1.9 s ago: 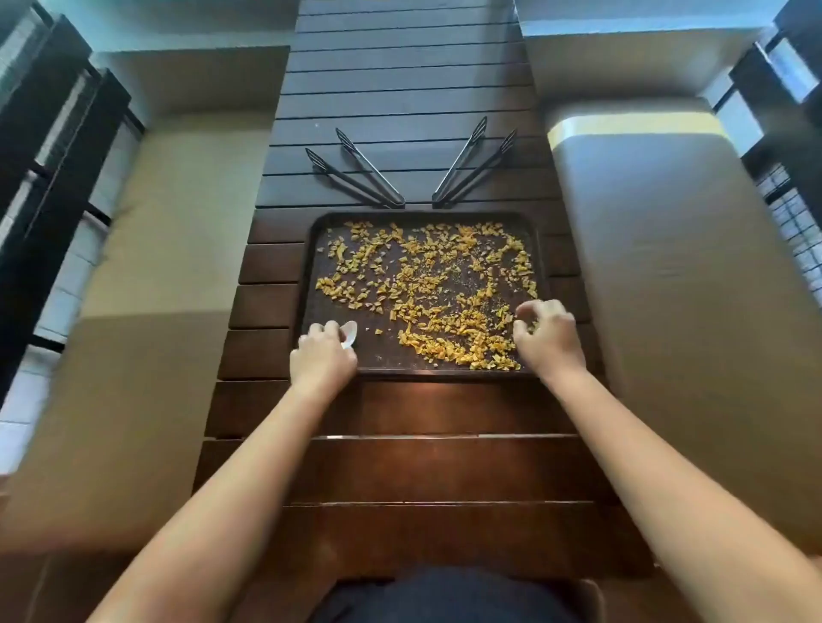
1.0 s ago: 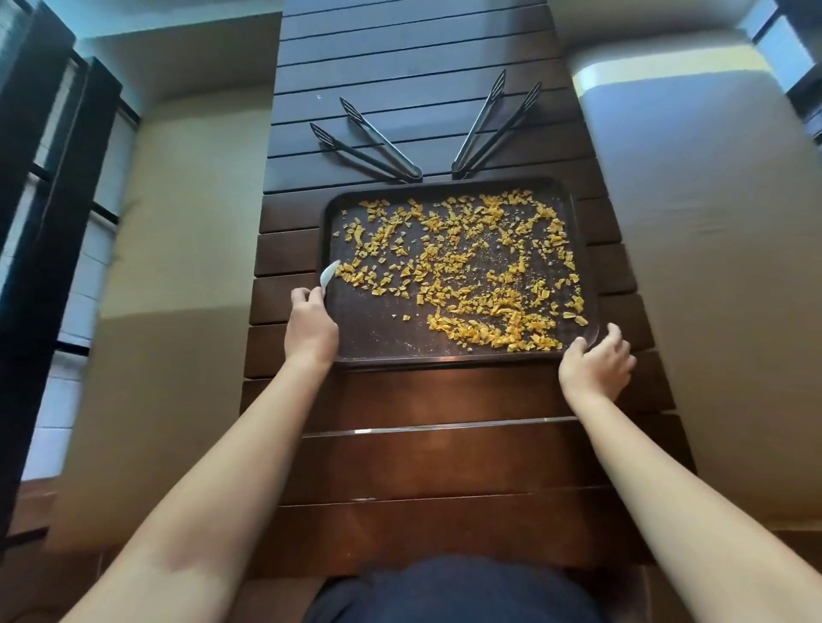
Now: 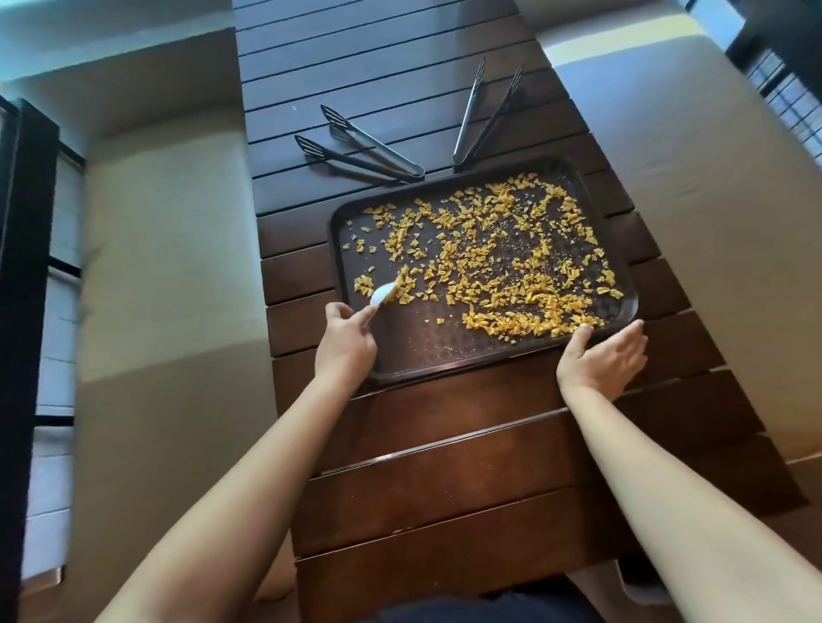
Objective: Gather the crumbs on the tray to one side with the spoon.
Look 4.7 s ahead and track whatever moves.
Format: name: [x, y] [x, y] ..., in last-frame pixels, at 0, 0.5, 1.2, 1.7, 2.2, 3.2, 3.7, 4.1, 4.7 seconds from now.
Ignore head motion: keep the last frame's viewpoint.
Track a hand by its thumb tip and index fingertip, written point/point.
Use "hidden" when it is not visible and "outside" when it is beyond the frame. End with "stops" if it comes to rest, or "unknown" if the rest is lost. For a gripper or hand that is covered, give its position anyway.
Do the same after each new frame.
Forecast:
white plastic spoon: [380, 295] [345, 245] [356, 226] [350, 249] [381, 267] [367, 271] [396, 294] [391, 247] [376, 257]
yellow crumbs: [478, 257] [481, 257] [483, 254] [482, 255] [481, 255] [415, 299] [418, 305] stops
left hand: [363, 319]/[367, 299] [342, 280]/[337, 256] [354, 262]/[347, 241] [350, 277]/[344, 260] [365, 287]/[364, 273] [356, 302]/[353, 287] [380, 320]/[382, 307] [380, 263]/[381, 257] [367, 277]/[368, 275]
right hand: [590, 326]/[647, 326] [593, 320]/[649, 311] stops

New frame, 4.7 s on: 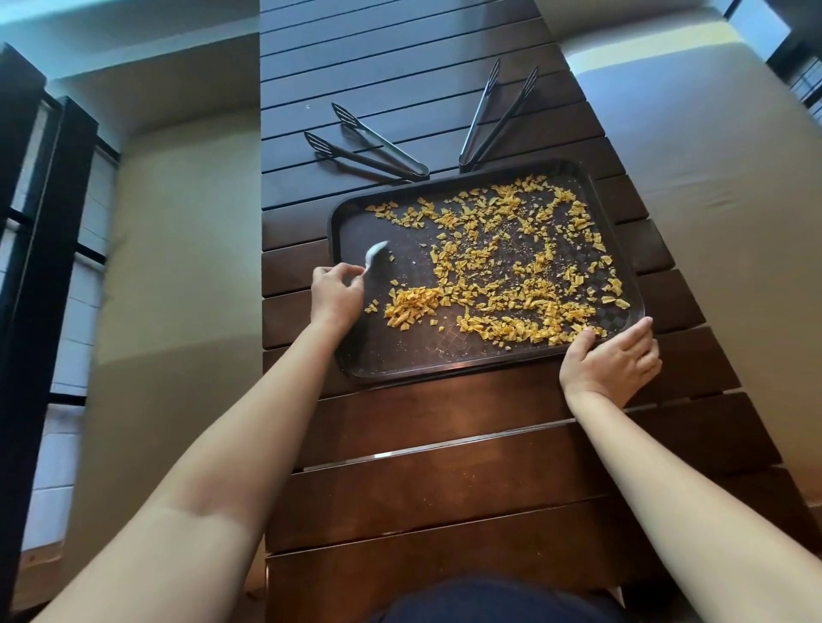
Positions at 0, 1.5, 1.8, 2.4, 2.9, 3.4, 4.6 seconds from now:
white plastic spoon: [372, 254] [415, 307] [387, 274] [409, 281] [427, 316] [397, 297] [362, 304]
yellow crumbs: [412, 306] [416, 327] [411, 331] [413, 335] [407, 348] [403, 346] [400, 347]
left hand: [361, 274]/[364, 272] [389, 314]/[395, 311] [364, 288]/[370, 283] [390, 295]/[391, 288] [402, 323]/[410, 319] [370, 310]/[378, 307] [342, 318]/[342, 315]

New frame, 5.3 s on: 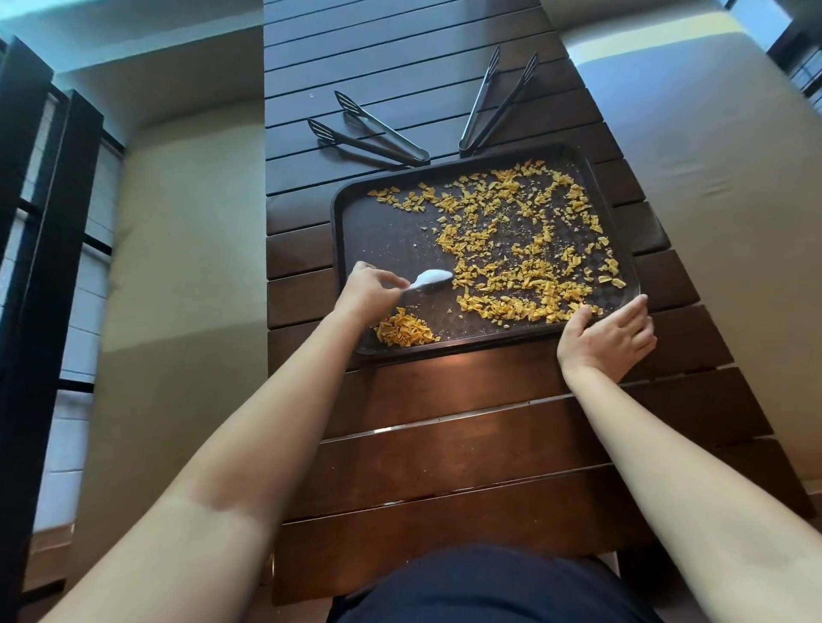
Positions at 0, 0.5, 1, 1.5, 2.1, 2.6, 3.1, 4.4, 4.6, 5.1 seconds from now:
white plastic spoon: [429, 277] [440, 292] [411, 329] [425, 233] [400, 226] [447, 276] [445, 284] [449, 287] [466, 287] [437, 306]
left hand: [408, 286]/[408, 283] [419, 293]/[417, 288] [393, 322]/[390, 318] [405, 255]/[413, 240] [381, 258]/[388, 238] [410, 293]/[424, 281] [415, 304]/[429, 297] [419, 293]/[429, 292] [441, 293]/[450, 293] [416, 305]/[419, 300]

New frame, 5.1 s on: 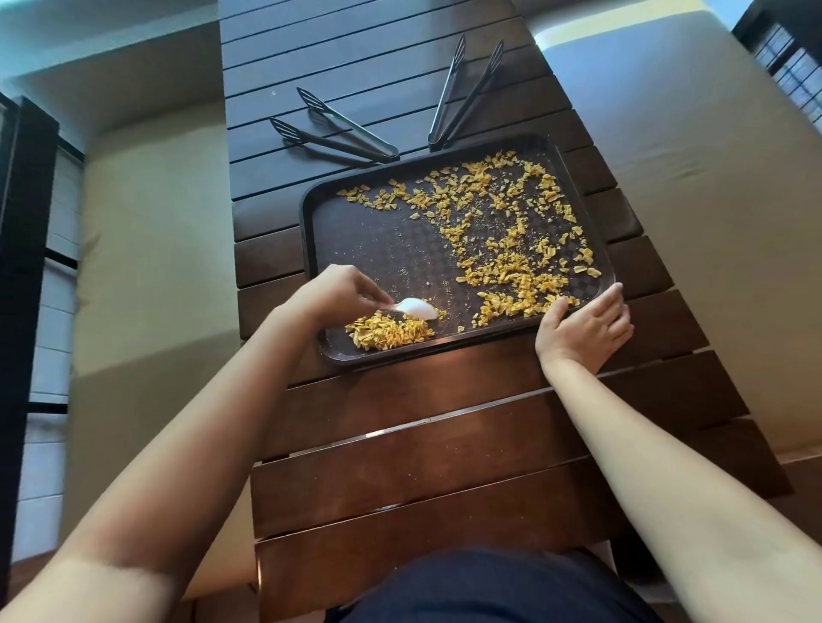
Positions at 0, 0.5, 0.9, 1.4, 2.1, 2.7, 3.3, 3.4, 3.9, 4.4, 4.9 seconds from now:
white plastic spoon: [412, 307] [406, 326] [417, 285] [435, 306] [432, 291] [409, 329] [405, 305] [386, 318] [410, 317] [407, 315] [381, 298]
left hand: [390, 308]/[393, 302] [385, 323]/[384, 319] [390, 298]/[397, 296] [409, 308]/[416, 306] [403, 301]/[409, 299] [382, 327]/[384, 322] [374, 310]/[381, 306] [360, 318]/[366, 315] [379, 320]/[385, 318] [378, 319]/[388, 316] [358, 304]/[365, 300]

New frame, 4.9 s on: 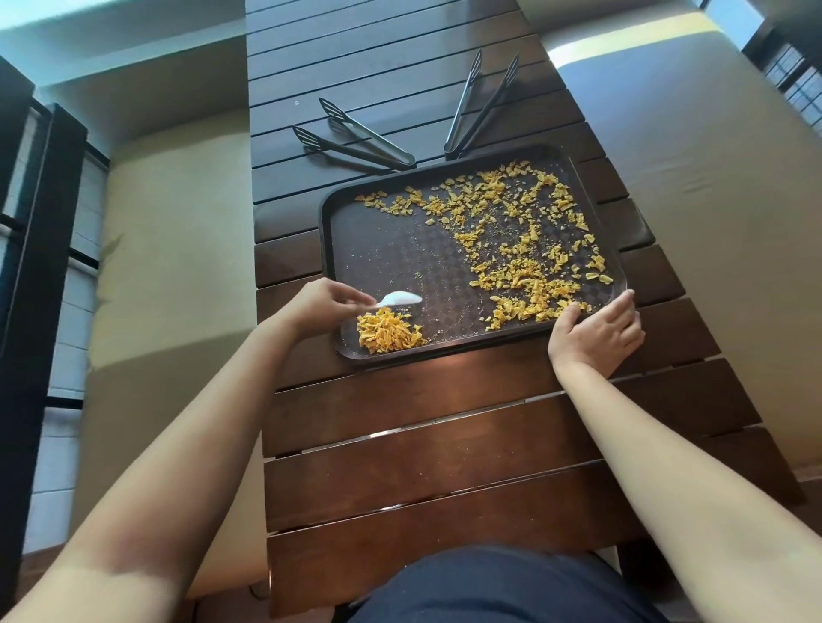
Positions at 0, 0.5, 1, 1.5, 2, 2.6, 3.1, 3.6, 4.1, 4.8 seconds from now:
white plastic spoon: [397, 299] [441, 236] [446, 230] [447, 237] [469, 261] [486, 297] [480, 305] [508, 277] [496, 292] [457, 299]
yellow crumbs: [388, 331] [394, 335] [395, 335] [396, 336] [407, 339] [492, 311] [489, 316] [493, 314] [480, 318] [458, 323]
left hand: [375, 304]/[382, 301] [406, 262]/[422, 246] [422, 250]/[439, 227] [425, 246]/[437, 229] [437, 262]/[454, 248] [460, 289]/[472, 283] [453, 301]/[466, 295] [492, 274]/[496, 269] [475, 283]/[484, 278] [434, 282]/[448, 281]
right hand: [580, 306]/[635, 294] [602, 301]/[643, 284] stops

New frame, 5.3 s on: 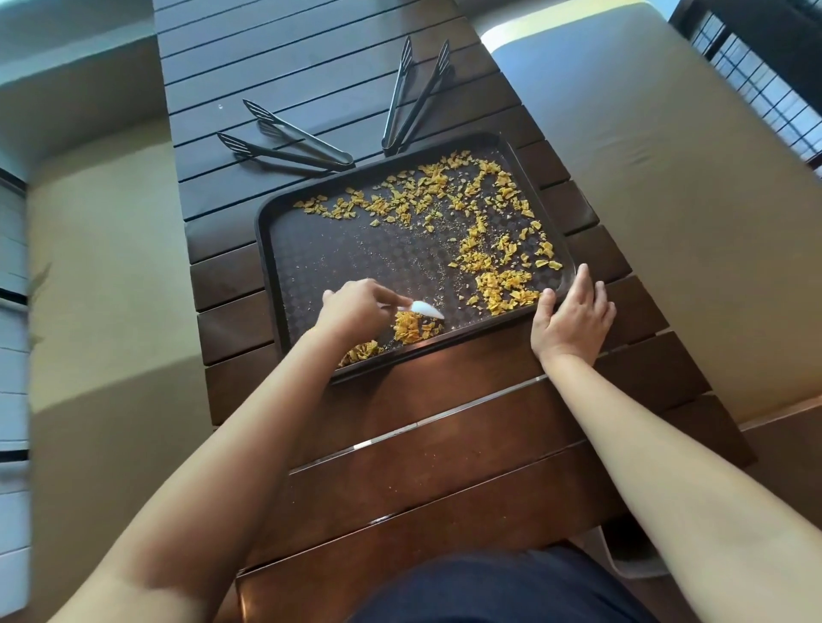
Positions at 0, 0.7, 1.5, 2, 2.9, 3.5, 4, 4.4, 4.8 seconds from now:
white plastic spoon: [423, 308] [394, 323] [448, 298] [466, 302] [389, 323] [409, 316] [429, 310] [386, 307] [384, 317]
yellow crumbs: [414, 326] [361, 346] [387, 341] [326, 334] [347, 345] [353, 346] [372, 343] [352, 342] [353, 343]
left hand: [396, 297]/[411, 298] [368, 307]/[385, 310] [420, 295]/[435, 295] [439, 296]/[455, 297] [367, 302]/[385, 307] [382, 312]/[394, 310] [407, 301]/[418, 303] [359, 304]/[374, 301] [361, 314]/[371, 313]

